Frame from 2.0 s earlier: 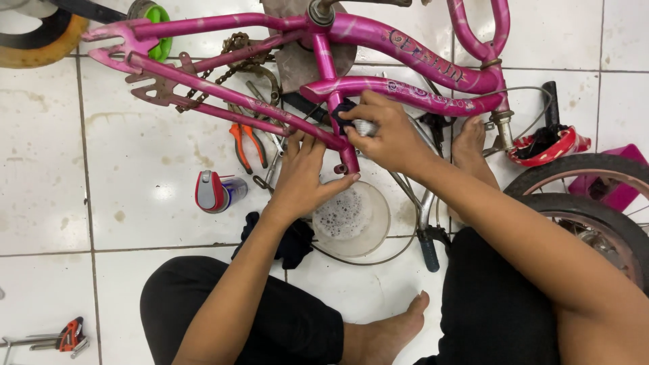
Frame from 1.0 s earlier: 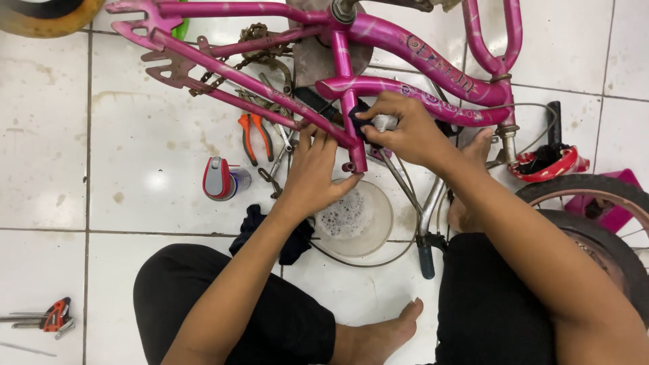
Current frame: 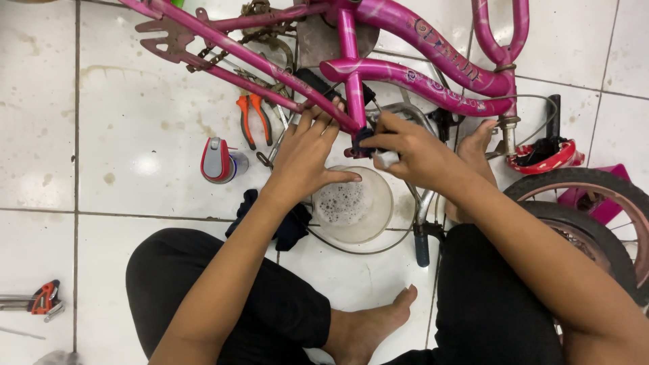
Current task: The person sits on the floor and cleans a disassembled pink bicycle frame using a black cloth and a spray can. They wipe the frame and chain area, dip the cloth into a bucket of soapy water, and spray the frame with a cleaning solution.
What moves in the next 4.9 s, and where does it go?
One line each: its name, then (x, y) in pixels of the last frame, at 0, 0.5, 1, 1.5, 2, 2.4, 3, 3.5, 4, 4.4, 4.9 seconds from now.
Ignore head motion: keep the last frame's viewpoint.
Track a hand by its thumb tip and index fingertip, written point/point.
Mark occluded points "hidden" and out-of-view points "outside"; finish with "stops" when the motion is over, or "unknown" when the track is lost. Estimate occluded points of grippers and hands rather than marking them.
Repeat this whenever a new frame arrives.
black cloth with white tag: (367, 144) (370, 148) (372, 149) (373, 129) (341, 111) (361, 128) (338, 112) (265, 67) (313, 94) (206, 31) (254, 55)
pink bicycle frame: (351, 66) (351, 68) (350, 64) (348, 65) (348, 63) (347, 64) (346, 64) (348, 61) (340, 59) (345, 57) (347, 48)
left hand: (359, 181)/(343, 108) (361, 178)/(343, 107) (358, 178)/(345, 107) (349, 184)/(346, 124) (316, 142)/(309, 96) (309, 123)/(310, 99) (308, 108)/(312, 98) (307, 116)/(311, 110) (308, 111)/(315, 97) (307, 110)/(316, 107) (310, 114)/(310, 115)
right hand: (371, 155)/(362, 146) (369, 161)/(363, 147) (371, 165)/(366, 151) (365, 141)/(361, 126) (337, 128)/(328, 111) (355, 140)/(351, 129) (333, 127)/(331, 110) (263, 82)/(258, 64) (302, 102)/(305, 88) (200, 41)/(200, 29) (245, 66)/(251, 59)

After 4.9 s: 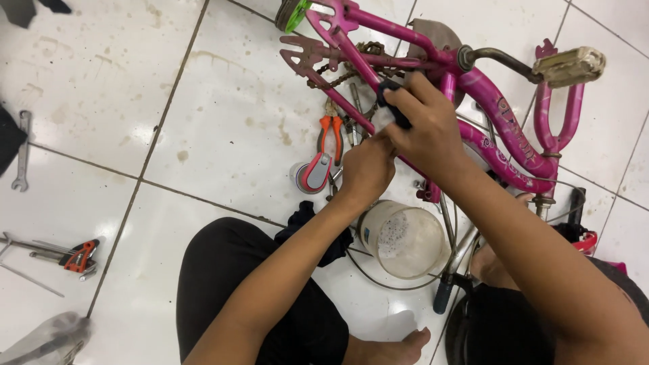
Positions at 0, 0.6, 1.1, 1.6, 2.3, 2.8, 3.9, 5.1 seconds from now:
black cloth with white tag: (391, 99) (377, 81) (323, 33) (330, 6) (389, 28) (402, 32) (437, 49) (419, 45)
pink bicycle frame: (448, 109) (445, 113) (441, 119) (442, 119) (446, 118) (446, 120) (463, 126) (458, 124)
left hand: (395, 154)/(393, 153) (380, 156)/(384, 148) (384, 155)/(381, 162) (384, 160)/(394, 154) (396, 150)/(405, 147) (394, 151)/(402, 147) (395, 151)/(391, 147) (396, 150)/(401, 146)
right hand: (381, 105)/(386, 102) (370, 89)/(366, 64) (350, 63)/(310, 29) (333, 16)/outside (396, 25)/(385, 4) (405, 30)/(398, 12) (445, 57)/(443, 40) (428, 42)/(426, 24)

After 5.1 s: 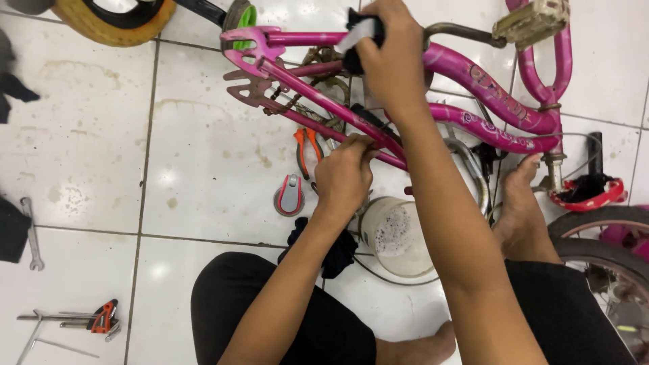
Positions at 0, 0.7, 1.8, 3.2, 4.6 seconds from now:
black cloth with white tag: (360, 41) (268, 34) (317, 37) (365, 52) (378, 85)
pink bicycle frame: (428, 107) (408, 106) (409, 108) (428, 108) (433, 110)
left hand: (371, 149)/(377, 143) (360, 164)/(358, 172) (365, 155)/(379, 146) (369, 151)/(377, 143) (378, 151)/(377, 143)
right hand: (367, 36)/(361, 18) (272, 27)/(264, 20) (319, 43)/(301, 21) (380, 42)/(354, 25) (374, 94)/(379, 69)

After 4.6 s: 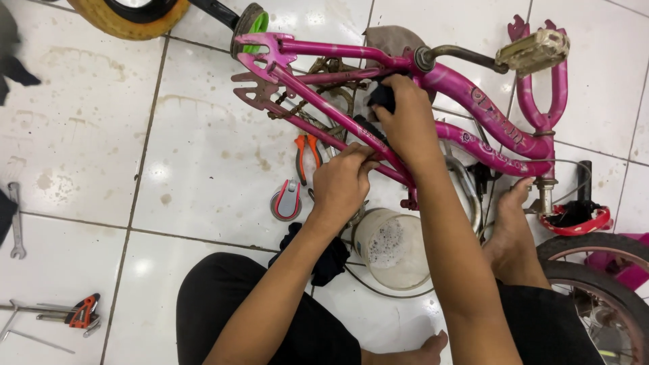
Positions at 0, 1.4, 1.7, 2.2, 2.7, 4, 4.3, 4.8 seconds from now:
black cloth with white tag: (381, 98) (449, 93) (434, 101) (439, 98) (369, 118) (331, 134) (302, 111) (321, 120)
pink bicycle frame: (434, 127) (414, 123) (417, 124) (415, 128) (412, 133) (413, 122) stops
left hand: (377, 162)/(377, 155) (373, 163)/(373, 158) (373, 162)/(371, 158) (378, 164)/(376, 156) (251, 139)/(254, 118) (239, 97)/(232, 82) (239, 97)/(234, 83) (242, 99)/(237, 84)
right hand: (377, 107)/(384, 83) (450, 100)/(476, 76) (423, 105)/(435, 93) (442, 91)/(448, 76) (359, 130)/(362, 117) (337, 156)/(332, 141) (302, 134)/(294, 122) (314, 144)/(309, 135)

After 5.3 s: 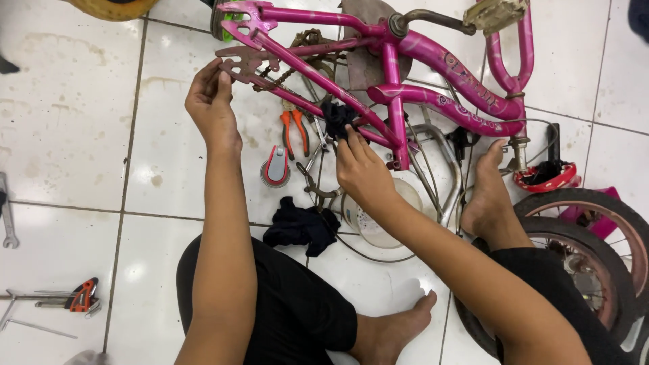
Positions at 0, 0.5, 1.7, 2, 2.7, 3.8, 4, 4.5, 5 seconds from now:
black cloth with white tag: (338, 117) (361, 133) (255, 83) (236, 80) (245, 78) (250, 88) (247, 83) (252, 81) (268, 78)
left hand: (225, 73)/(220, 61) (227, 75)/(223, 62) (229, 74)/(224, 65) (230, 78)/(225, 65) (224, 82)/(226, 65) (201, 79)/(222, 62) (201, 75)/(221, 62) (205, 76)/(223, 62) (222, 64)/(225, 61)
right hand: (347, 155)/(344, 156) (361, 156)/(351, 144) (247, 78)/(248, 40) (231, 90)/(219, 63) (249, 73)/(243, 48) (272, 84)/(247, 36) (244, 64)/(250, 38) (269, 49)/(269, 53) (301, 65)/(287, 49)

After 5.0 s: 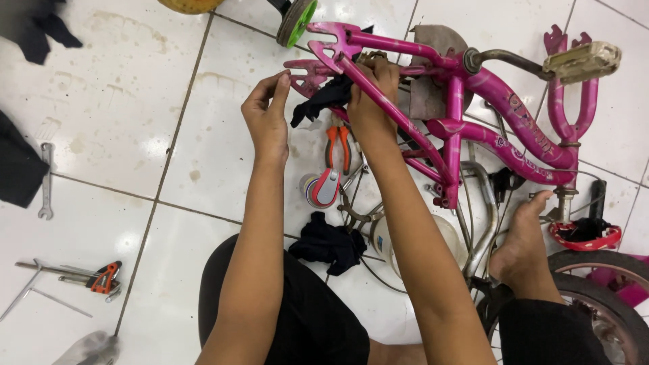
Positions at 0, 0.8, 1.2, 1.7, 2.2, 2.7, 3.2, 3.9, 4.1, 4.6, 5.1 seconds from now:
black cloth with white tag: (327, 95) (328, 90) (326, 93) (340, 79) (367, 72) (374, 66) (379, 68) (341, 74) (324, 83) (309, 89) (320, 90)
left hand: (287, 77)/(289, 74) (285, 79)/(287, 76) (285, 80)/(287, 77) (285, 80)/(288, 75) (287, 80)/(288, 77) (285, 79)/(287, 76) (284, 79)/(286, 76) (287, 79)/(288, 76) (285, 79)/(287, 77) (271, 82)/(289, 72) (253, 81)/(284, 78)
right hand: (363, 87)/(352, 70) (336, 89)/(344, 70) (346, 66)/(352, 60) (352, 86)/(352, 62) (371, 81)/(375, 56) (384, 86)/(387, 63) (391, 98)/(394, 59) (339, 76)/(335, 57) (318, 89)/(319, 65) (308, 103)/(308, 77) (317, 106)/(319, 77)

